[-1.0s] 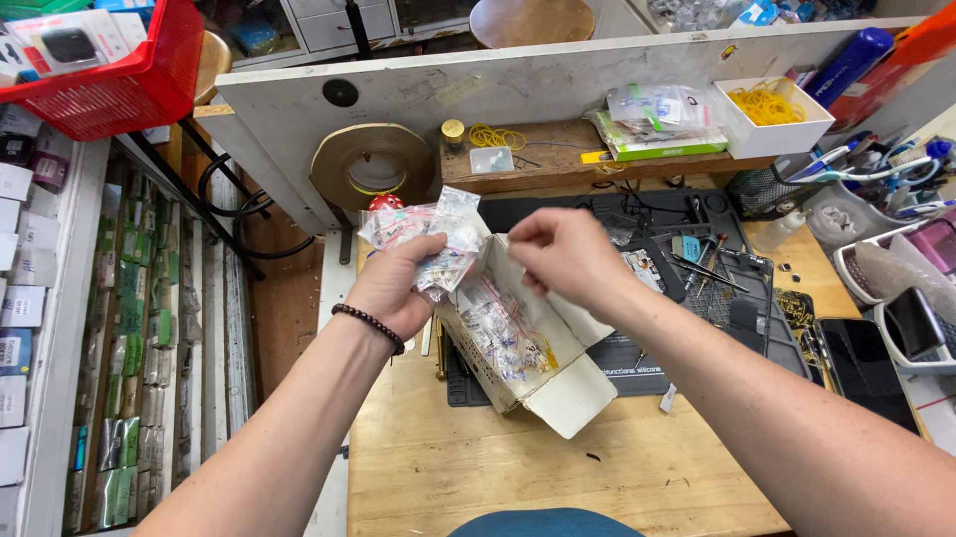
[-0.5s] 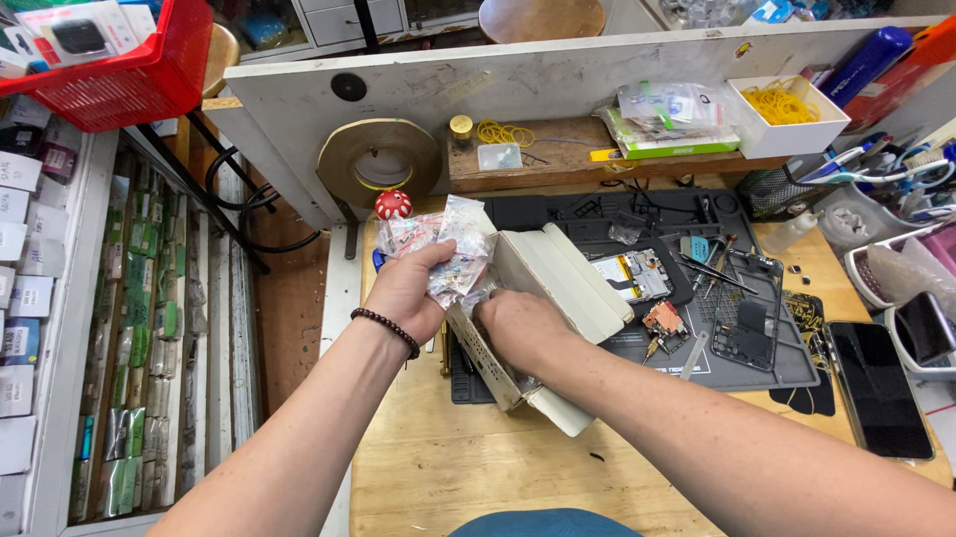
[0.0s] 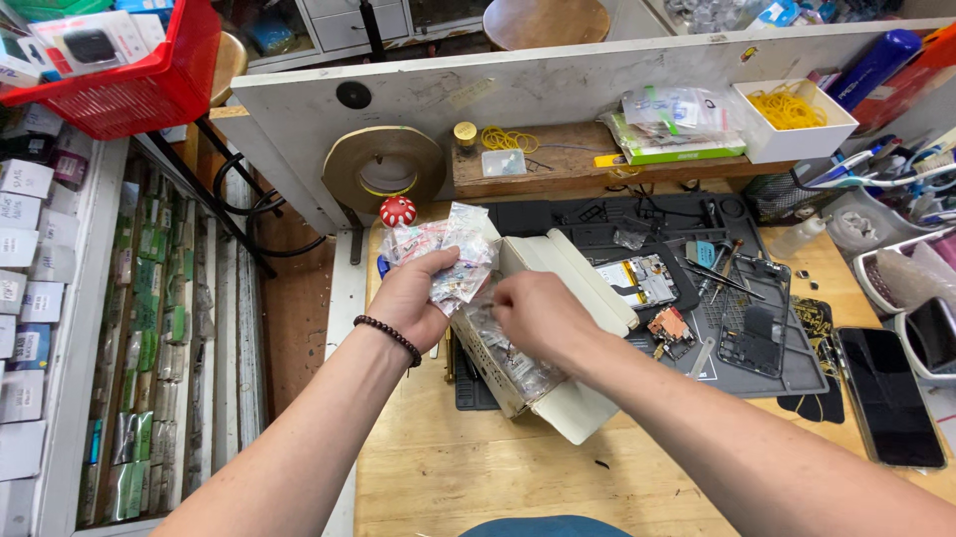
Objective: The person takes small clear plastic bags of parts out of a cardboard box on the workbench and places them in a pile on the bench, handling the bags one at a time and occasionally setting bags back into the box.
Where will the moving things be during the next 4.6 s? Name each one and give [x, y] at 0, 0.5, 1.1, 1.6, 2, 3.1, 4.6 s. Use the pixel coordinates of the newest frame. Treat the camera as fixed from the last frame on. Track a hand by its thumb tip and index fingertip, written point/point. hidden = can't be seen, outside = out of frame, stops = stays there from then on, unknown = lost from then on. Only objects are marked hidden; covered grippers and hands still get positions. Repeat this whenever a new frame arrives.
bunch of small clear plastic parts bags: [445, 252] [443, 250] [453, 261] [436, 250] [425, 251] [447, 250] [454, 255]
small clear parts bag with white label: hidden [520, 286] [507, 261] hidden hidden hidden hidden
left hand: [451, 250]/[459, 239] [451, 249]/[464, 243] [480, 263]/[488, 243] [455, 250]/[459, 233] [443, 248]/[443, 234] [476, 249]/[481, 231] [473, 248]/[484, 230]
right hand: [499, 311]/[494, 306] [541, 289]/[525, 279] [525, 267]/[517, 259] [526, 260]/[521, 260] [498, 327]/[486, 309] [494, 254]/[496, 259] [538, 241]/[530, 234]

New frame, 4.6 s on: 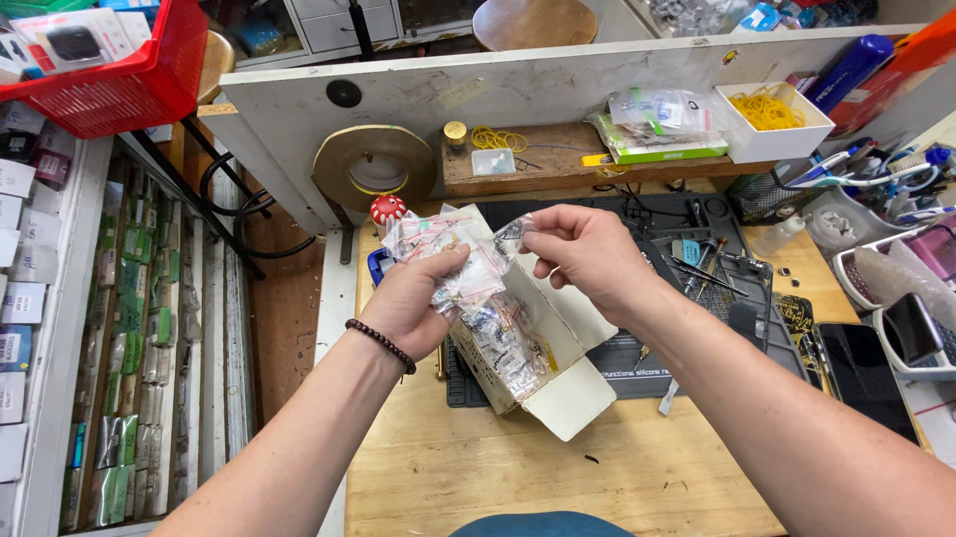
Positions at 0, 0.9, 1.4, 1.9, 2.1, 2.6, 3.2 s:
bunch of small clear plastic parts bags: [445, 254] [453, 249] [441, 233] [444, 229] [444, 230] [451, 236] [461, 241]
small clear bag of dark metal parts: [511, 237] [507, 245] [490, 261] [494, 256] [499, 252] [506, 243] [520, 243]
left hand: [463, 247]/[474, 230] [475, 246]/[483, 227] [473, 244]/[476, 219] [478, 243]/[479, 215] [476, 241]/[477, 214] [474, 240]/[479, 218] [484, 242]/[501, 226]
right hand: [527, 240]/[519, 234] [530, 247]/[525, 238] [536, 267]/[513, 264] [515, 262]/[515, 258] [519, 260]/[519, 255] [525, 252]/[523, 246] [544, 245]/[534, 237]

